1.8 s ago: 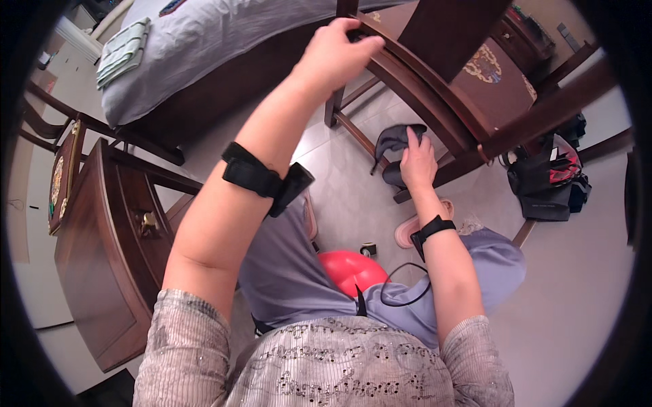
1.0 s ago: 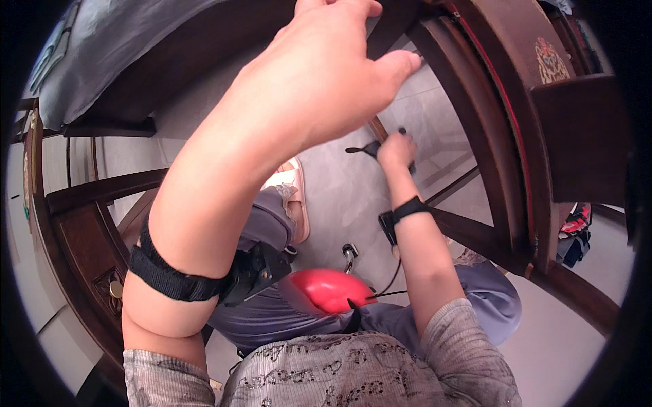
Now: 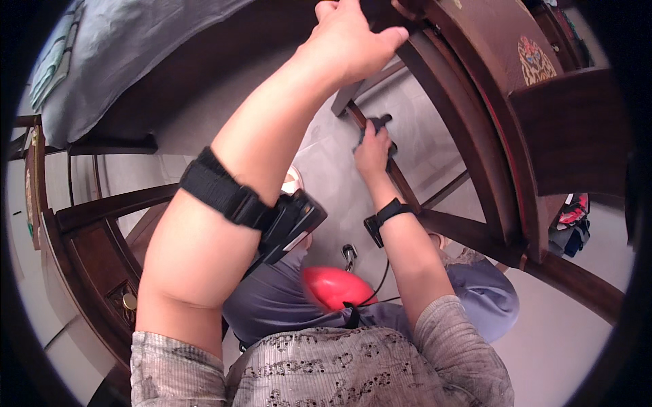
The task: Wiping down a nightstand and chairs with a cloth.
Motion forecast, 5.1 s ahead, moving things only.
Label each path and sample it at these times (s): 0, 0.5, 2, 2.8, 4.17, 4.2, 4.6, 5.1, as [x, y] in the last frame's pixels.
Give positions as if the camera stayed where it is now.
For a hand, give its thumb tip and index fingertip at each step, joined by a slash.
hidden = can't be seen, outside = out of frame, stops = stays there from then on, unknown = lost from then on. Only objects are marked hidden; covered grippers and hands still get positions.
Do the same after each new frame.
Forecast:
dark gray cleaning cloth: [380, 128] [381, 77] [340, 56] [510, 244] [520, 185] [520, 184] [494, 185] [455, 174]
left hand: [401, 37]/outside outside outside [553, 289]/[583, 239] [499, 289]/[523, 270] [498, 288]/[522, 266] [421, 292]/[426, 279] [421, 289]/[424, 282]
right hand: [365, 145]/[373, 121] [351, 68]/[401, 72] [337, 82]/[344, 80] [530, 233]/[530, 223] [556, 180]/[546, 176] [556, 177]/[546, 174] [517, 194]/[512, 189] [480, 169]/[473, 164]

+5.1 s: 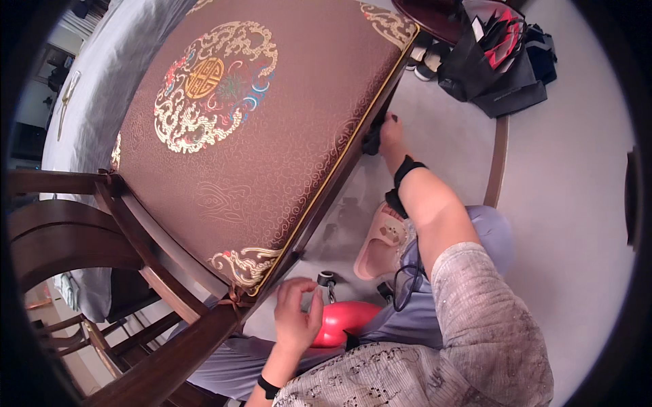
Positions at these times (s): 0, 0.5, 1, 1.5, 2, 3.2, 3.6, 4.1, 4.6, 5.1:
dark gray cleaning cloth: [374, 137] [376, 164] [369, 166] [333, 216] [358, 234] outside [278, 399] outside outside outside
left hand: [319, 300]/[314, 294] [338, 281]/[336, 276] [299, 305]/[297, 301] [335, 315]/[330, 311] [312, 353]/[304, 351] outside/[221, 402] outside outside outside [213, 398]/[213, 403]
right hand: [390, 110]/[384, 111] [345, 183]/[348, 165] [352, 201]/[343, 188] [335, 231]/[324, 219] [321, 239]/[327, 206] [261, 292]/[238, 256] [275, 332]/[257, 314] outside outside outside

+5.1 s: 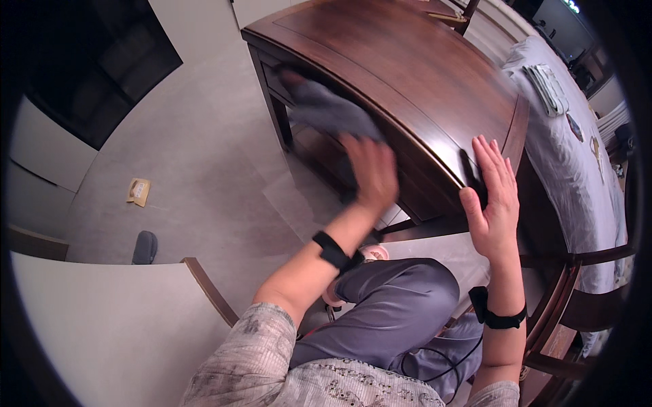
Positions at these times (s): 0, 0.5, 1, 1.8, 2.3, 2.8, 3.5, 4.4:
dark gray cleaning cloth: [331, 114] [376, 163] [245, 82] [362, 180] [364, 154] [339, 180] hidden [402, 165]
left hand: [385, 154]/[362, 133] [387, 162]/[390, 140] [263, 78]/[253, 68] [373, 176]/[352, 156] [353, 150]/[351, 139] [349, 197]/[348, 189] [353, 213]/[356, 205] [354, 209]/[356, 184]
right hand: [459, 189]/[478, 144] [468, 199]/[480, 148] [455, 197]/[481, 149] [521, 199]/[546, 177] [570, 203]/[580, 187] [493, 196]/[505, 159] [496, 214]/[500, 198] [395, 168]/[410, 160]

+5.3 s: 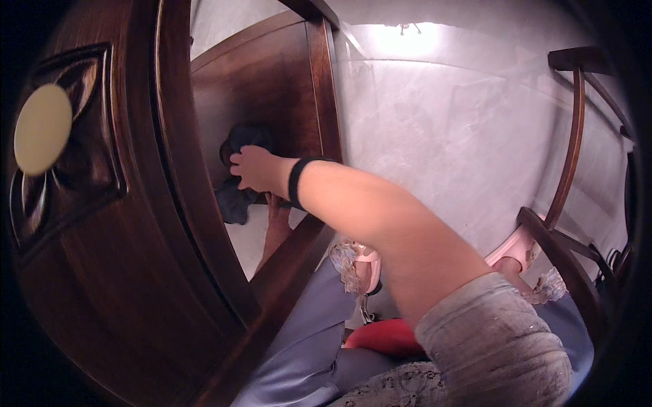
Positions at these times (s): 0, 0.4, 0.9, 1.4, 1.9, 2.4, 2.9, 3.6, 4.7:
dark gray cleaning cloth: [242, 168] [303, 37] [274, 115] [289, 174] [452, 111] [361, 290] [249, 310] hidden [331, 43]
right hand: [252, 185]/[246, 190] [274, 51]/[278, 46] [281, 115]/[270, 103] [324, 174]/[307, 166] [467, 51]/[441, 53] [312, 321]/[355, 176] [234, 318]/[200, 258] unknown

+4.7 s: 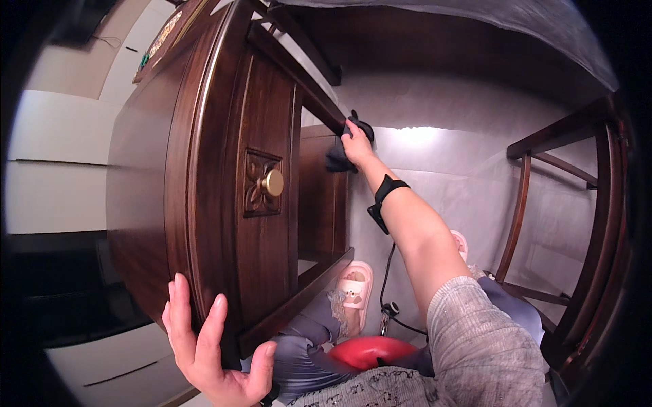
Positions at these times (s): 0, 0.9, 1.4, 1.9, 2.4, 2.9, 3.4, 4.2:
dark gray cleaning cloth: [348, 146] [390, 194] [360, 272] [267, 272] [304, 196] [288, 150] [256, 181] [249, 226]
left hand: [262, 332]/[223, 298] [254, 294]/[214, 265] [285, 326]/[248, 267] [178, 312]/[173, 293] [249, 278]/[251, 268] [256, 261]/[255, 250] [236, 264]/[236, 255] [240, 263]/[240, 256]
right hand: [344, 133]/[347, 118] [360, 199]/[358, 190] [335, 275]/[335, 258] [271, 267]/[263, 248] [305, 212]/[305, 190] [278, 154]/[275, 141] [249, 187]/[249, 167] [270, 244]/[251, 236]

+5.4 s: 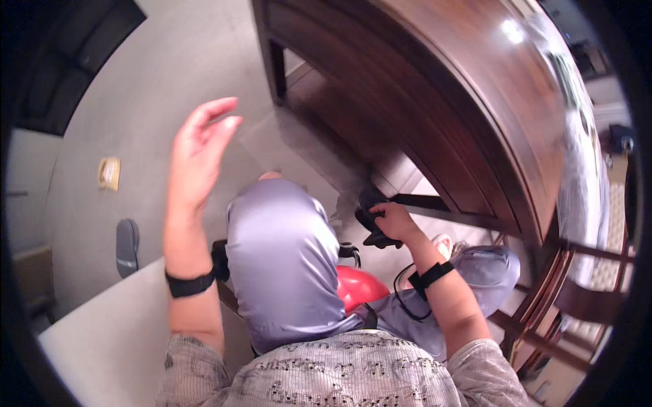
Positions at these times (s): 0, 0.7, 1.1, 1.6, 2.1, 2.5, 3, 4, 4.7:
dark gray cleaning cloth: [375, 219] [442, 227] [430, 229] [350, 233] [390, 233] [476, 174] [430, 177] [332, 128] [339, 86]
dark wooden nightstand: [428, 112] [428, 112] [439, 69] [394, 69] [376, 73] [376, 73] [354, 66] [268, 86] [268, 86]
left hand: [235, 122]/[238, 104] [425, 233]/[415, 183] [431, 209]/[428, 193] [296, 180]/[309, 180] [370, 242]/[354, 206] [454, 251]/[488, 239] [328, 179]/[358, 140] [380, 221]/[380, 212] [338, 206]/[323, 170]
right hand: [379, 218]/[375, 209] [443, 220]/[449, 200] [433, 216]/[443, 197] [344, 223]/[356, 206] [383, 221]/[381, 204] [467, 162]/[471, 124] [420, 148]/[423, 132] [328, 173]/[316, 154] [328, 108]/[323, 87]

